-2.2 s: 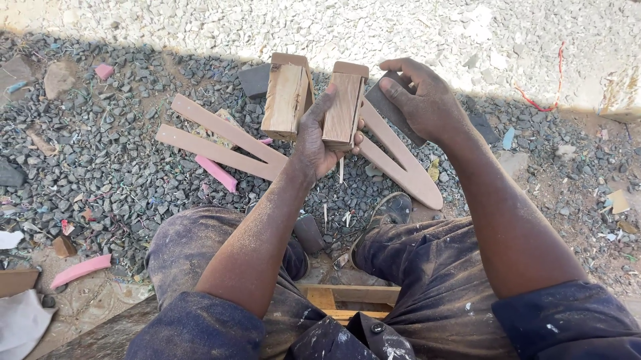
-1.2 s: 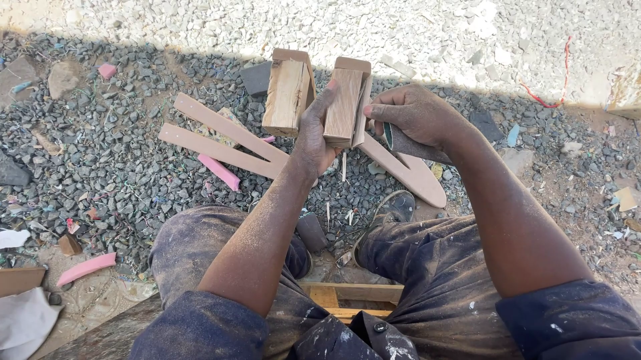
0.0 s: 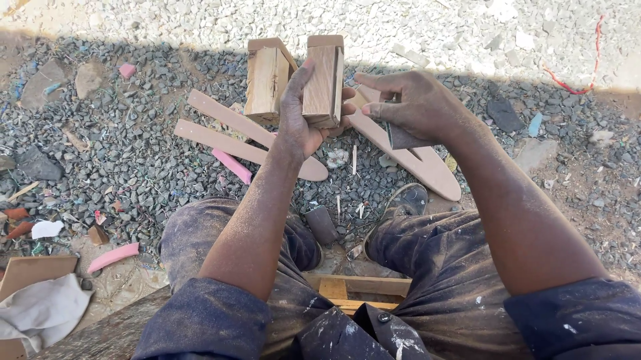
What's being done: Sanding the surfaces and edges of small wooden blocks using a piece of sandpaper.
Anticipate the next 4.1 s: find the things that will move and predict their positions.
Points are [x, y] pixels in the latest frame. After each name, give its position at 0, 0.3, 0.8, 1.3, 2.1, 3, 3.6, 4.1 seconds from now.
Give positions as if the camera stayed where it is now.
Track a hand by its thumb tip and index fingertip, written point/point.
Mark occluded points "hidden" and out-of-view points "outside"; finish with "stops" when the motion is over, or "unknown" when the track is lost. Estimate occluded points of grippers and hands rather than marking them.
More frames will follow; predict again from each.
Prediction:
folded dark sandpaper: [406, 135] [389, 150] [387, 151] [387, 150] [397, 158] [399, 157] [389, 141] [386, 143]
right hand: [362, 110]/[354, 78] [347, 122]/[338, 90] [348, 122]/[341, 88] [347, 117]/[337, 83] [353, 129]/[338, 79] [355, 129]/[339, 78] [346, 102]/[348, 105] [345, 96]/[345, 99]

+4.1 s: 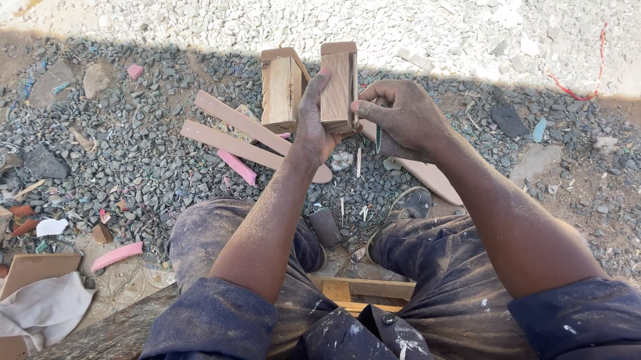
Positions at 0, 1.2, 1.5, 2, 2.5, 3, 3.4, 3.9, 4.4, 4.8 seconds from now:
wooden piece with two block ends: [333, 87] [335, 87] [338, 89] [364, 106] [361, 104] [364, 107] stops
folded dark sandpaper: [395, 145] [406, 150] [409, 153] [397, 112] [408, 107] [408, 98] [405, 86] [408, 107] [400, 105] [401, 101]
left hand: [323, 70]/[350, 81] [322, 70]/[354, 78] [328, 73]/[358, 80] [356, 89]/[384, 99] [347, 87]/[386, 104] [349, 90]/[388, 108] [356, 90]/[387, 108] [356, 88]/[385, 105] stops
right hand: [355, 98]/[355, 102] [364, 112]/[358, 75] [361, 117]/[357, 81] [423, 58]/[394, 76] [396, 69]/[409, 59] [393, 69]/[411, 54] [383, 72]/[413, 50] [383, 80]/[419, 64] [376, 106]/[410, 73] [379, 100]/[411, 73]

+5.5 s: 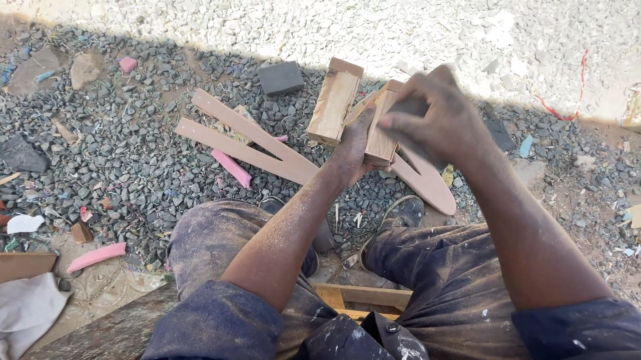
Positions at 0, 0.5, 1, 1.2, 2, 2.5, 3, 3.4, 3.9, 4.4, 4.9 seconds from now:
wooden piece with two block ends: [379, 130] [385, 135] [359, 113] [390, 141] [365, 113] [387, 129] [378, 117] [363, 106] [325, 99] [360, 91] [352, 100]
folded dark sandpaper: [409, 112] [414, 100] [398, 136] [417, 105] [406, 138] [423, 101] [417, 105] [393, 111] [358, 132] [373, 123] [415, 93]
left hand: [372, 104]/[393, 120] [367, 102]/[401, 123] [377, 116]/[412, 129] [385, 117]/[400, 124] [384, 112]/[417, 130] [369, 102]/[404, 117] [373, 94]/[396, 103] [353, 82]/[375, 100] [349, 78]/[375, 86] [343, 86]/[372, 95] [336, 80]/[376, 96]
right hand: [385, 112]/[404, 98] [384, 104]/[404, 93] [381, 137]/[391, 122] [389, 116]/[410, 95] [389, 141]/[401, 127] [395, 110]/[418, 91] [400, 116]/[417, 85] [369, 132]/[385, 83] [338, 155]/[350, 82] [352, 153]/[361, 80] [390, 106]/[416, 52]

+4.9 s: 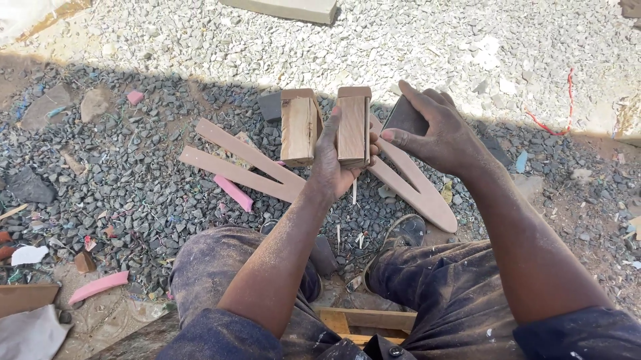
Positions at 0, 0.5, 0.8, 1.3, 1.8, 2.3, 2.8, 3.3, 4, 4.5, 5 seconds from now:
wooden piece with two block ends: [348, 126] [353, 130] [351, 132] [365, 136] [370, 147] [374, 145] [367, 132] [368, 138] [369, 141] [366, 148] [371, 141]
folded dark sandpaper: [406, 120] [413, 167] [412, 177] [400, 147] [396, 128] [408, 113] [384, 144] [396, 120] [399, 122] [389, 136] [401, 119]
left hand: [332, 109]/[371, 122] [336, 113]/[372, 124] [337, 119]/[373, 131] [354, 119]/[384, 140] [362, 119]/[392, 145] [366, 124]/[395, 146] [360, 120]/[388, 136] [360, 119]/[386, 137] [362, 120]/[388, 139] stops
right hand: [383, 133]/[404, 82] [380, 131]/[372, 107] [379, 141]/[369, 112] [385, 135]/[390, 103] [382, 134]/[391, 103] [390, 117]/[415, 94] [371, 140]/[383, 125] [380, 118]/[395, 107] [382, 114]/[400, 105] [378, 128]/[393, 112] [385, 117]/[402, 104]

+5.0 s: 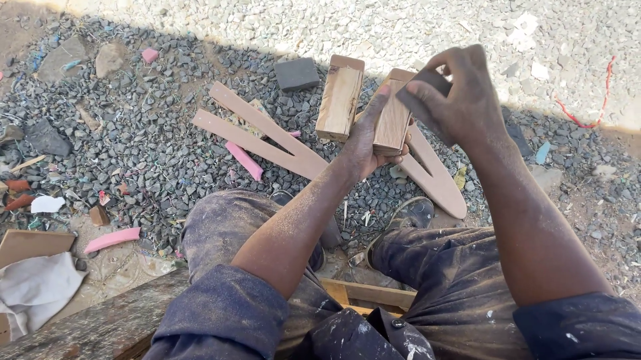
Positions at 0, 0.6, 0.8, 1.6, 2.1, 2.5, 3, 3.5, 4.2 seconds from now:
folded dark sandpaper: [425, 92] [413, 106] [419, 97] [415, 105] [408, 121] [414, 106] [422, 98] [407, 114] [409, 108]
right hand: [409, 89]/[427, 76] [402, 96]/[426, 81] [407, 92]/[429, 81] [390, 124]/[411, 88] [390, 135]/[404, 96] [393, 120]/[420, 88] [393, 112]/[421, 82] [387, 126]/[403, 98] [388, 122]/[411, 91]

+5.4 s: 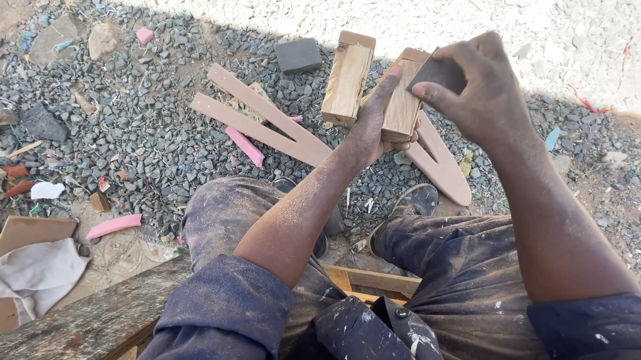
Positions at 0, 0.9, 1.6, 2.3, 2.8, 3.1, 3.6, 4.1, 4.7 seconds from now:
folded dark sandpaper: [439, 77] [424, 133] [454, 80] [444, 73] [442, 79] [447, 69] [441, 80] [431, 97] [449, 74]
left hand: [396, 72]/[423, 104] [393, 69]/[423, 82] [389, 69]/[421, 101] [385, 66]/[415, 98] [388, 66]/[415, 97] [389, 66]/[416, 98] [390, 69]/[419, 97] [391, 71]/[416, 91] [389, 69]/[418, 98]
right hand: [411, 95]/[429, 66] [421, 157]/[404, 114] [433, 79]/[469, 44] [422, 68]/[464, 52] [419, 76]/[460, 57] [422, 65]/[467, 44] [418, 79]/[456, 58] [410, 97]/[441, 67] [423, 73]/[466, 51]

